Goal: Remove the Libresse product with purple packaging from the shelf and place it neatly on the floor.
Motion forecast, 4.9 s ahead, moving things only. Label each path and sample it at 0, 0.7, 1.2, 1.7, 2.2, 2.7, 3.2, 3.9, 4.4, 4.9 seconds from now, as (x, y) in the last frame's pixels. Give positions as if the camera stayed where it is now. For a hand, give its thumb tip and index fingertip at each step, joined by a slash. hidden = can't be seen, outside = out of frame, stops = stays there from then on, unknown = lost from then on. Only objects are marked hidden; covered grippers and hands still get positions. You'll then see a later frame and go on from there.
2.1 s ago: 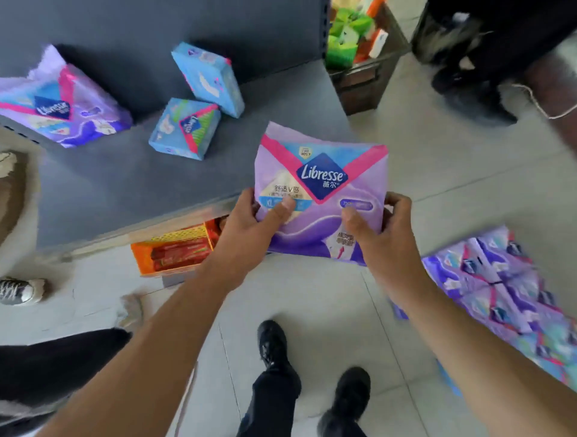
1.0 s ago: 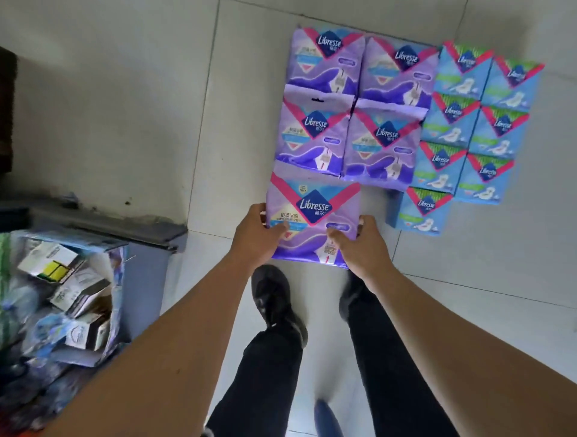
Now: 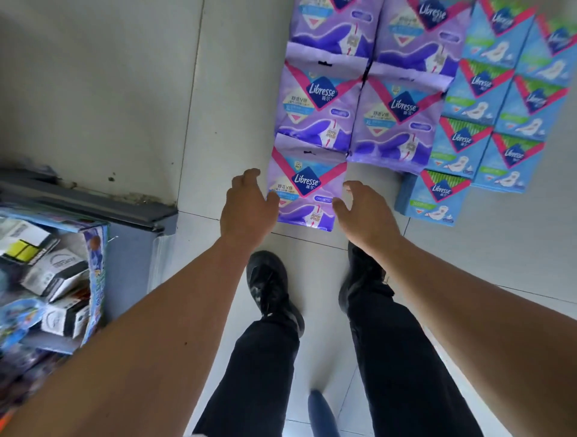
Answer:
purple Libresse pack: outside outside outside outside outside outside outside hidden (402, 261) (376, 200)

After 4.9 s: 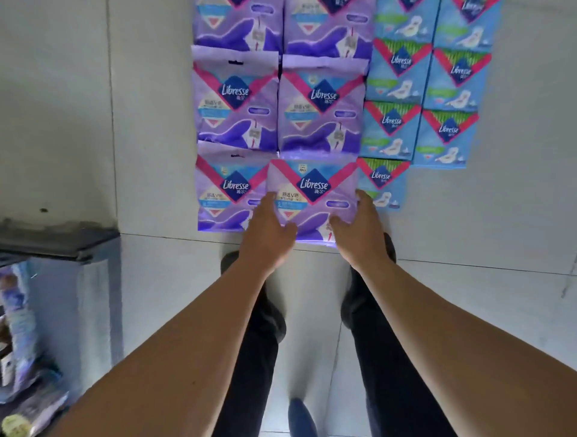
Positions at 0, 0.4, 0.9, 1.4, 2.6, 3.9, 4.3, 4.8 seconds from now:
blue Libresse box: outside outside outside outside outside hidden hidden (451, 315)
left hand: (290, 223)/(278, 194) (291, 215)/(281, 183) (266, 229)/(258, 176) (269, 215)/(255, 169) unknown
right hand: (332, 213)/(351, 192) (325, 211)/(346, 187) (296, 225)/(292, 178) (302, 223)/(295, 180) unknown

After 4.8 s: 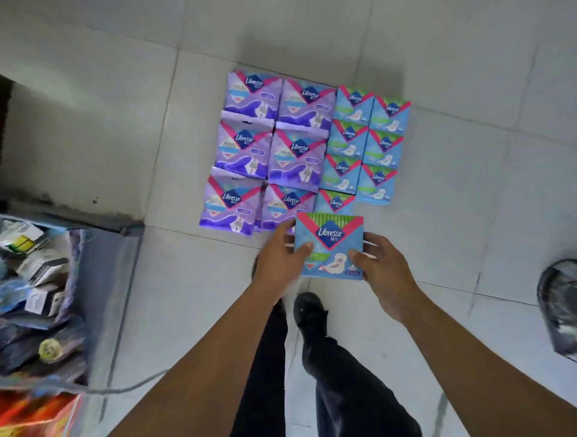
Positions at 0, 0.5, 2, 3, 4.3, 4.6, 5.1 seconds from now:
blue Libresse box: (329, 245) (384, 226) (362, 224) stops
blue Libresse box: hidden hidden hidden outside (194, 246) (306, 224) (401, 246)
left hand: (311, 240)/(299, 222) (346, 217)/(344, 206) (58, 196)/(32, 165) outside (105, 233)/(84, 191) (281, 221)/(260, 191) (326, 242)/(326, 231)
right hand: (349, 248)/(356, 236) (396, 233)/(401, 227) (107, 182)/(112, 147) outside (203, 258)/(142, 220) (336, 227)/(346, 188) (424, 258)/(436, 243)

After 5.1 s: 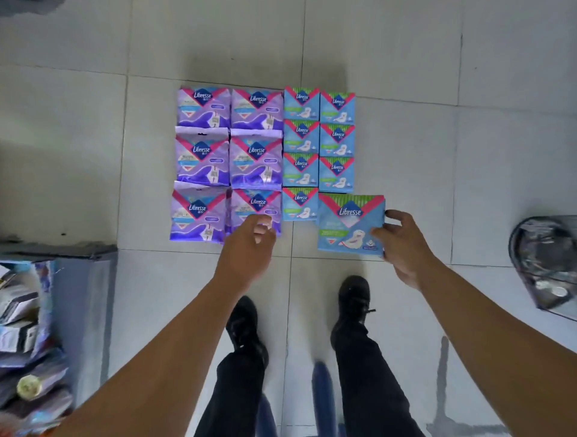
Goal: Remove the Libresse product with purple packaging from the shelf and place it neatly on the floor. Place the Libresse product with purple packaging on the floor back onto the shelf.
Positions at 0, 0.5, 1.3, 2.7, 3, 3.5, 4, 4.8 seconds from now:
purple Libresse pack: (198, 214) (198, 214) (198, 214) (198, 214) (198, 214) (200, 215) (167, 215) outside
blue Libresse box: (351, 223) (348, 211) (336, 209) stops
left hand: (270, 228)/(272, 219) (321, 214)/(318, 208) (287, 223)/(282, 214) (179, 324)/(162, 312) (171, 314)/(158, 301) (174, 228)/(155, 218) (152, 244)/(141, 239) outside
right hand: (371, 230)/(381, 215) (360, 216)/(362, 207) (318, 225)/(318, 211) (219, 305)/(222, 287) (219, 294)/(222, 276) (207, 220)/(224, 201) (178, 225)/(186, 199) outside

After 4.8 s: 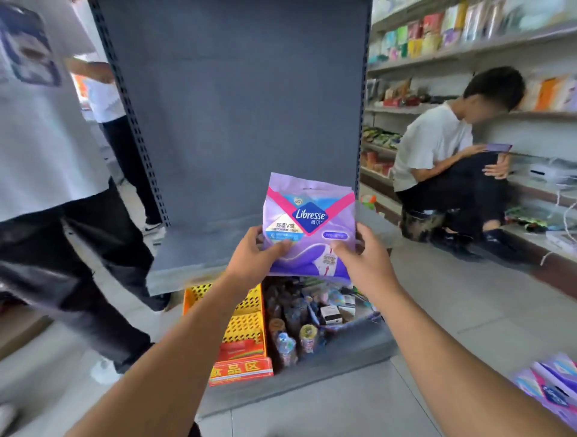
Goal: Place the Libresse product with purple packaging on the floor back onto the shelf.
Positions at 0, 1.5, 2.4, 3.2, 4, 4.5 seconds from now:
purple Libresse pack: (308, 227) (186, 198) (182, 194) stops
left hand: (289, 241)/(276, 233) (177, 213)/(165, 208) (166, 213)/(148, 198) (377, 251)/(371, 237) outside/(552, 428) outside
right hand: (332, 242)/(342, 228) (204, 205)/(209, 193) (206, 209)/(218, 193) (401, 255)/(404, 244) outside outside

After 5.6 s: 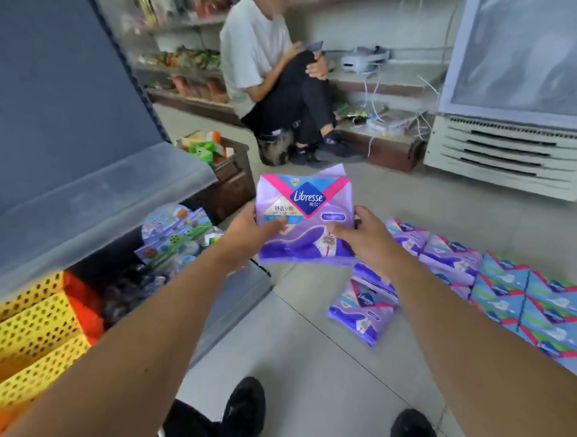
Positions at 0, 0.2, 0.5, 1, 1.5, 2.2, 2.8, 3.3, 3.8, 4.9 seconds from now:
purple Libresse pack: (306, 217) (171, 204) outside outside outside outside outside outside hidden hidden
left hand: (287, 220)/(277, 214) (145, 218)/(139, 211) outside outside outside outside outside outside (302, 252)/(298, 225) (348, 298)/(341, 290)
right hand: (326, 227)/(336, 218) (215, 211)/(221, 197) outside outside outside outside outside outside/(0, 236) (348, 251)/(355, 225) (376, 311)/(389, 314)

